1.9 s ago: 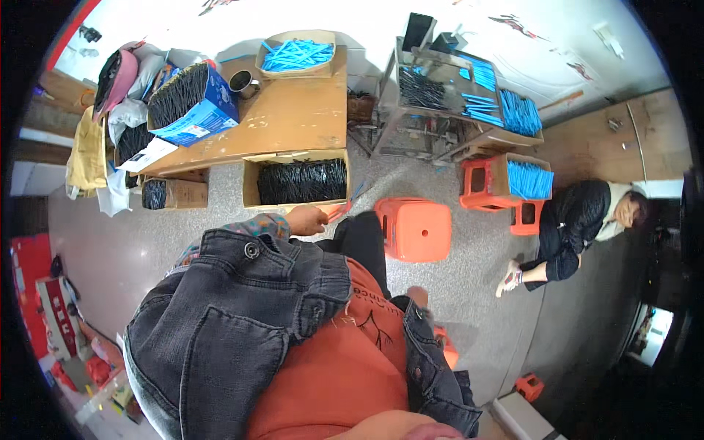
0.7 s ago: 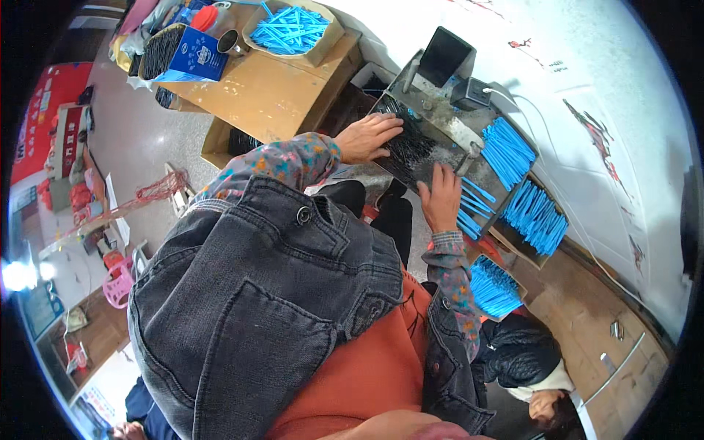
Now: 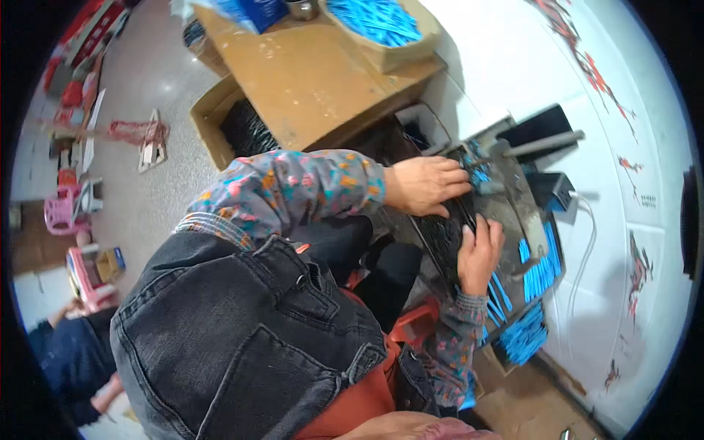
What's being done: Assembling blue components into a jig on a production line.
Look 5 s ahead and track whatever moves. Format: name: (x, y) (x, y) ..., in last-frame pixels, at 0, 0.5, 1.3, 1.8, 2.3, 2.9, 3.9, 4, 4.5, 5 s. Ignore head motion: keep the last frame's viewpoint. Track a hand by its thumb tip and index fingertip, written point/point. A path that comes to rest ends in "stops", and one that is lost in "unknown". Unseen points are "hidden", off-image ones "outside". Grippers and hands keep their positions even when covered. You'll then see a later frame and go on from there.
left hand: (441, 215)/(468, 188) (465, 195)/(485, 168) (462, 187)/(474, 162) (459, 193)/(470, 166) (464, 190)/(477, 164) (466, 191)/(478, 165) (445, 191)/(463, 168) (449, 186)/(469, 163) (466, 191)/(489, 175) (478, 212)/(488, 188)
right hand: (468, 229)/(480, 216) (479, 208)/(496, 198) (460, 238)/(494, 216) (462, 232)/(492, 215) (462, 233)/(491, 218) (460, 237)/(488, 220) (460, 220)/(484, 211) (466, 217)/(491, 209) (475, 211)/(490, 198) (490, 229)/(501, 211)

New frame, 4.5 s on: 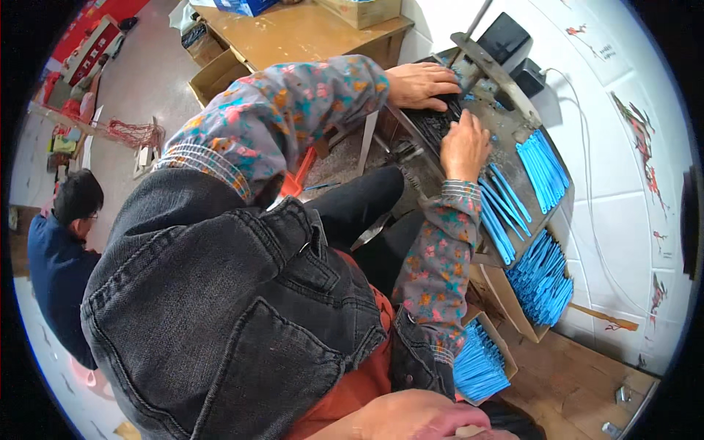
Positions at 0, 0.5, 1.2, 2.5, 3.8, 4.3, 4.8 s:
bundle of thin black rods: hidden (470, 127) (465, 121) hidden (431, 35) (426, 36) (412, 35)
left hand: (442, 109)/(459, 90) (460, 128)/(462, 108) (455, 120)/(464, 107) (457, 130)/(481, 120) (460, 40)/(454, 48) (444, 52)/(433, 56) (433, 50)/(426, 55)
right hand: (456, 126)/(466, 112) (477, 142)/(481, 123) (467, 131)/(469, 115) (545, 94)/(554, 83) (466, 130)/(465, 122) (469, 128)/(467, 126) (461, 116)/(463, 115)

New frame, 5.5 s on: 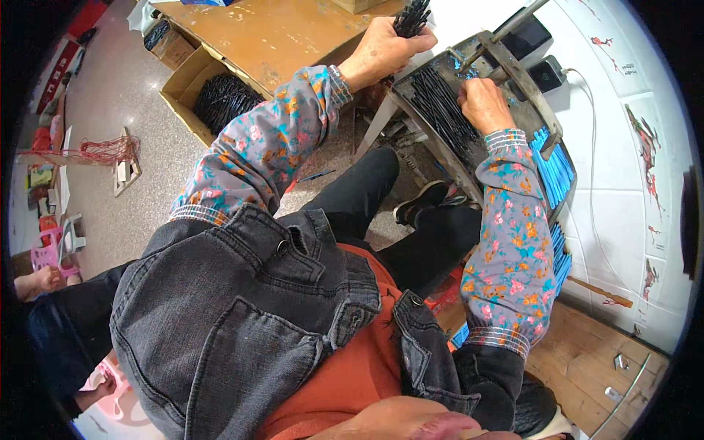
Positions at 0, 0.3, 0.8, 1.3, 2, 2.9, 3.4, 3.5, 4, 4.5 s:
bundle of thin black rods: (411, 19) (412, 20) (440, 34) (450, 29) (515, 120) (512, 103) (519, 114) stops
blue plastic stick: hidden hidden hidden hidden hidden (540, 163) (540, 139) (539, 137) (533, 167) hidden
left hand: (433, 44)/(429, 44) (434, 47)/(428, 47) (461, 56)/(455, 62) (473, 48)/(471, 56) (521, 140)/(519, 139) (526, 124)/(532, 120) (527, 132)/(529, 131) (527, 131)/(529, 130) (522, 129)/(527, 132) (529, 130)/(531, 131)
right hand: (467, 95)/(467, 94) (465, 95)/(467, 93) (459, 92)/(467, 94) (475, 122)/(465, 102) (528, 181)/(531, 173) (544, 172)/(546, 163) (547, 153)/(547, 149) (546, 154)/(547, 149) (538, 176)/(538, 164) (538, 153)/(531, 153)

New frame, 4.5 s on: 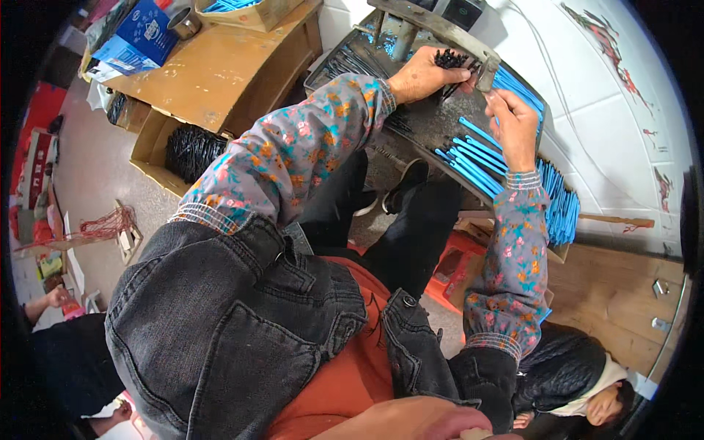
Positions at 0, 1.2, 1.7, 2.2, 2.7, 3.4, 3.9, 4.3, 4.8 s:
blue plastic stick: hidden (481, 70) (474, 127) hidden hidden hidden hidden hidden hidden
blue plastic stick: hidden hidden hidden (477, 114) (488, 76) hidden hidden hidden hidden
right hand: (491, 93)/(485, 97) (498, 84)/(499, 85) (488, 133)/(487, 126) (488, 118)/(488, 112) (500, 87)/(499, 90) (512, 108)/(512, 108) (503, 122)/(504, 117) (501, 108)/(502, 103) (500, 90)/(492, 93)

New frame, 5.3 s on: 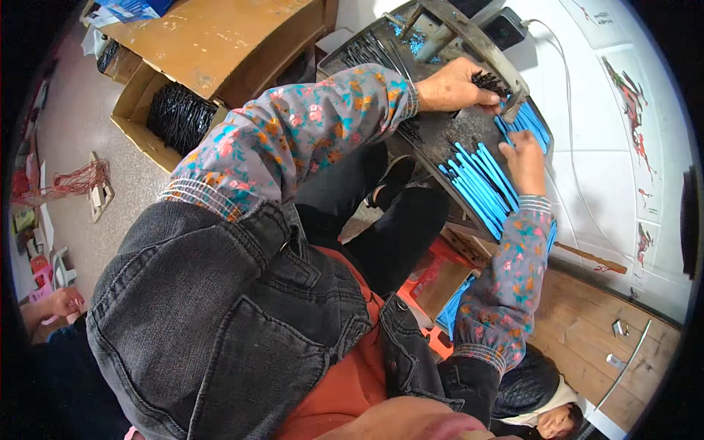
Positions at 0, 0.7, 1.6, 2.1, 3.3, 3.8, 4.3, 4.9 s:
blue plastic stick: hidden hidden (504, 102) (494, 149) hidden hidden hidden hidden
blue plastic stick: hidden hidden hidden hidden (511, 133) (506, 103) (538, 51) (529, 54)
right hand: (506, 143)/(511, 136) (514, 136)/(510, 136) (518, 123)/(520, 121) (502, 146)/(506, 139) (513, 139)/(517, 135) (517, 123)/(518, 126) (545, 64)/(546, 67) (541, 71)/(542, 71)

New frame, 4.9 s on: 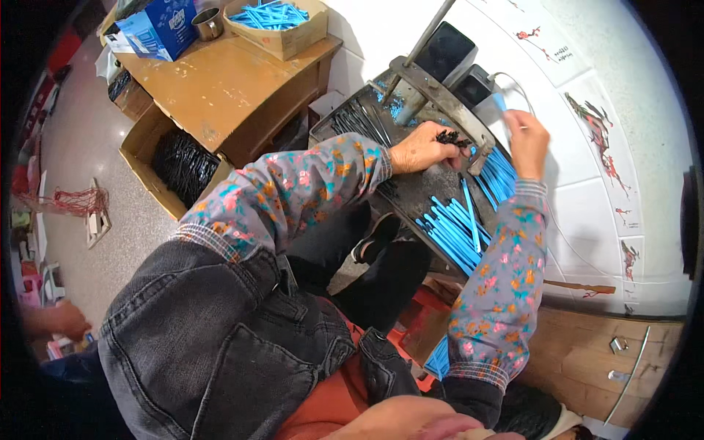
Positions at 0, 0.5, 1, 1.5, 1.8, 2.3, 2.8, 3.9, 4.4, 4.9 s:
blue plastic stick: (499, 103) (472, 195) hidden hidden hidden hidden hidden hidden hidden hidden
blue plastic stick: hidden hidden (483, 182) (477, 150) (477, 149) (476, 177) hidden hidden hidden hidden
blue plastic stick: hidden hidden hidden hidden hidden hidden hidden (478, 153) (478, 182) hidden
right hand: (511, 118)/(513, 117) (476, 207)/(480, 198) (489, 191)/(490, 179) (485, 168)/(477, 168) (488, 168)/(487, 170) (485, 188)/(489, 180) (489, 195)/(494, 187) (489, 168)/(487, 171) (483, 191)/(483, 183) (483, 169)/(478, 170)

